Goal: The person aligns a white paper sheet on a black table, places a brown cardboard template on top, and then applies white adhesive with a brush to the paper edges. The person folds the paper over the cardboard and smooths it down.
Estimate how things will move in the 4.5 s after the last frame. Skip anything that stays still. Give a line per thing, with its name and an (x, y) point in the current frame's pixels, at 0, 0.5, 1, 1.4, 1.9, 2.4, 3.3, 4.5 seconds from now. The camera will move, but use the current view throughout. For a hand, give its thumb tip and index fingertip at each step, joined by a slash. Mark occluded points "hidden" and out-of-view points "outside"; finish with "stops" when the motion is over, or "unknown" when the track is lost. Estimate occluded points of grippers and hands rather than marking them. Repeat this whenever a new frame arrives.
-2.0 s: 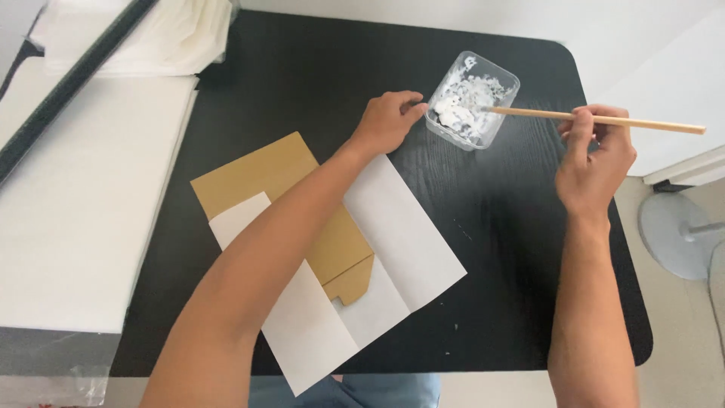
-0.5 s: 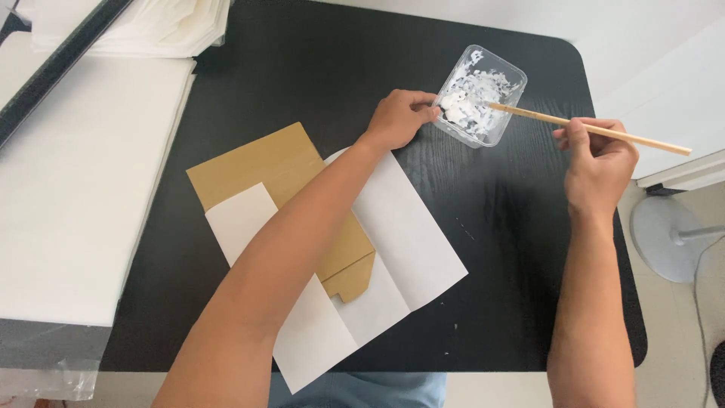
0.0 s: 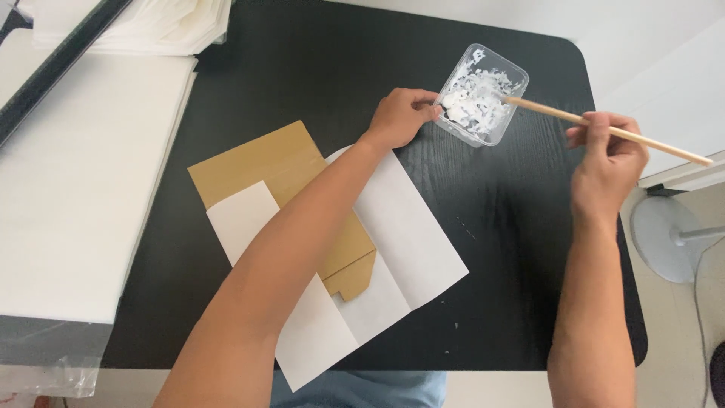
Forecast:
long wooden glue brush: (598, 126) (588, 127) (578, 128) (572, 132) (556, 139) (576, 129) (605, 119) (605, 331)
left hand: (439, 108)/(441, 100) (439, 109)/(441, 98) (440, 109)/(442, 99) (441, 110)/(442, 99) (441, 110)/(441, 99) (441, 109)/(441, 99) (440, 107)/(440, 97) (395, 257)/(419, 260)
right hand: (600, 112)/(590, 119) (577, 117)/(571, 125) (573, 116)/(568, 136) (551, 128)/(558, 126) (541, 135)/(545, 132) (567, 118)/(563, 128) (613, 125)/(618, 123) (605, 341)/(606, 331)

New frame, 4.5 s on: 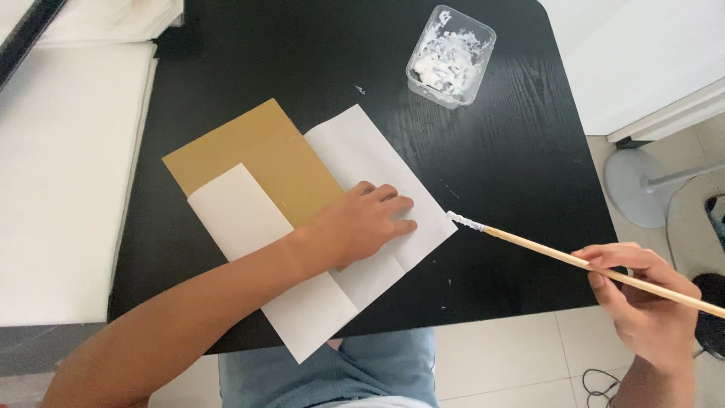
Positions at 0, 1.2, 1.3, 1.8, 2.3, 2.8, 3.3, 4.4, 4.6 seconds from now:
long wooden glue brush: (589, 265) (575, 253) (573, 251) (576, 252) (583, 265) (571, 251) (563, 238) (533, 216) (527, 210)
left hand: (385, 226)/(410, 226) (377, 228)/(410, 228) (377, 230)/(409, 228) (376, 226)/(408, 227) (375, 229)/(409, 227) (373, 229)/(408, 228) (374, 229)/(408, 228) (366, 216)/(394, 202) (368, 214)/(394, 203)
right hand: (589, 275)/(590, 265) (558, 255)/(560, 248) (556, 252)/(557, 246) (572, 260)/(573, 253) (572, 270)/(574, 264) (554, 257)/(557, 248) (541, 240)/(543, 233) (518, 217)/(519, 211) (512, 212)/(513, 207)

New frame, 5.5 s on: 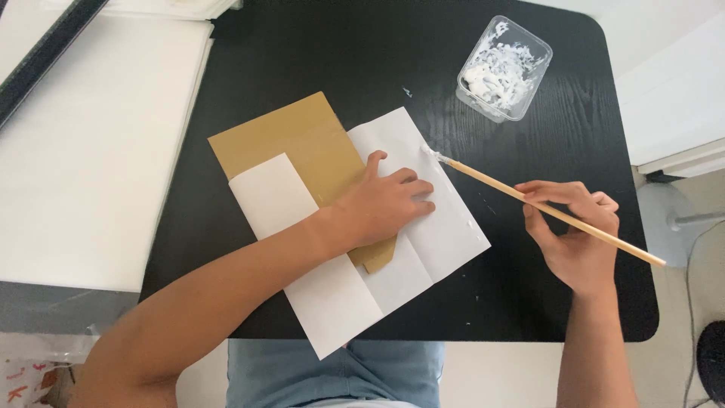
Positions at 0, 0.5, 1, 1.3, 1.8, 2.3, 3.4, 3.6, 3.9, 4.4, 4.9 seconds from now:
long wooden glue brush: (543, 207) (521, 182) (521, 168) (511, 165) (517, 182) (538, 210) (603, 282) (613, 291) (624, 307) (635, 308) (641, 295)
left hand: (400, 212)/(425, 210) (401, 216)/(429, 210) (380, 174)/(407, 159) (376, 172)/(405, 156) (378, 169)/(408, 153) (372, 167)/(405, 153) (370, 170)/(403, 154) (367, 167)/(402, 154) (366, 165)/(401, 155) (368, 168)/(402, 154) (362, 167)/(400, 154)
right hand: (524, 202)/(527, 205) (507, 181)/(508, 182) (505, 164)/(508, 164) (495, 164)/(497, 162) (505, 181)/(505, 180) (523, 207)/(526, 210) (575, 276)/(572, 279) (589, 288)/(583, 289) (602, 308)/(592, 300) (620, 318)/(617, 297) (641, 302)/(640, 287)

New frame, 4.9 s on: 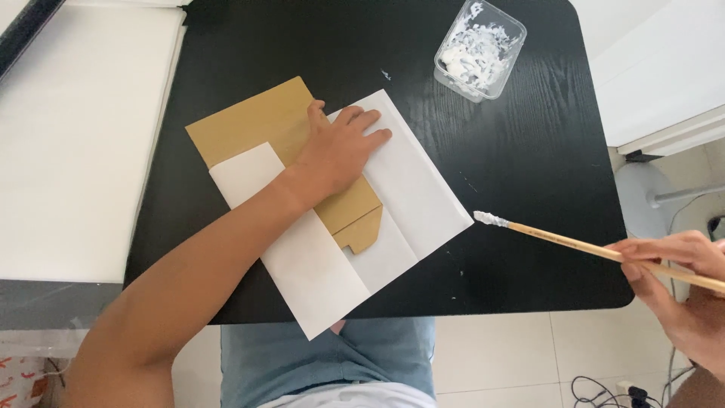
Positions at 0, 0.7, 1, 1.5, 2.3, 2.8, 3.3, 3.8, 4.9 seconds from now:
long wooden glue brush: (617, 256) (604, 229) (591, 216) (574, 191) (536, 155) (511, 130) (487, 113) (518, 109) (511, 104)
left hand: (346, 151)/(383, 136) (351, 148)/(384, 136) (356, 149)/(386, 135) (352, 145)/(385, 135) (361, 140)/(381, 128) stops
right hand: (617, 263)/(616, 249) (587, 225)/(590, 215) (570, 218)/(576, 203) (550, 190)/(554, 186) (504, 150)/(507, 151) (481, 124)/(487, 125) (461, 107)/(468, 104) (500, 103)/(499, 102) (492, 96)/(494, 97)

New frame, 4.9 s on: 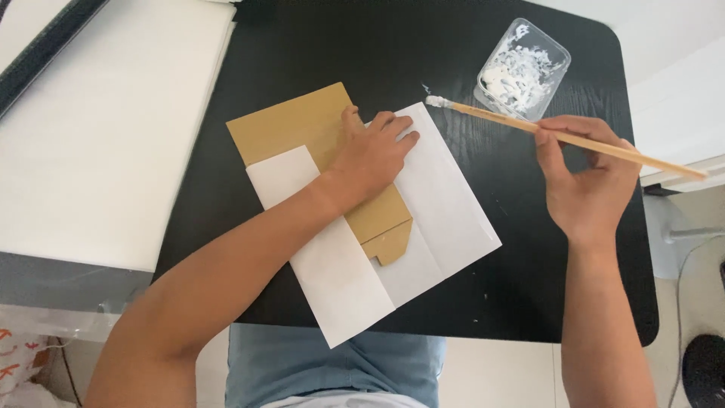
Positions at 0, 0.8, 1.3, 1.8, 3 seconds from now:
long wooden glue brush: (560, 136) (546, 149) (537, 153) (533, 151) (543, 163)
right hand: (540, 126)/(542, 127) (524, 137)/(524, 137) (510, 140)/(510, 142) (506, 136)/(506, 141) (515, 153)/(516, 154)

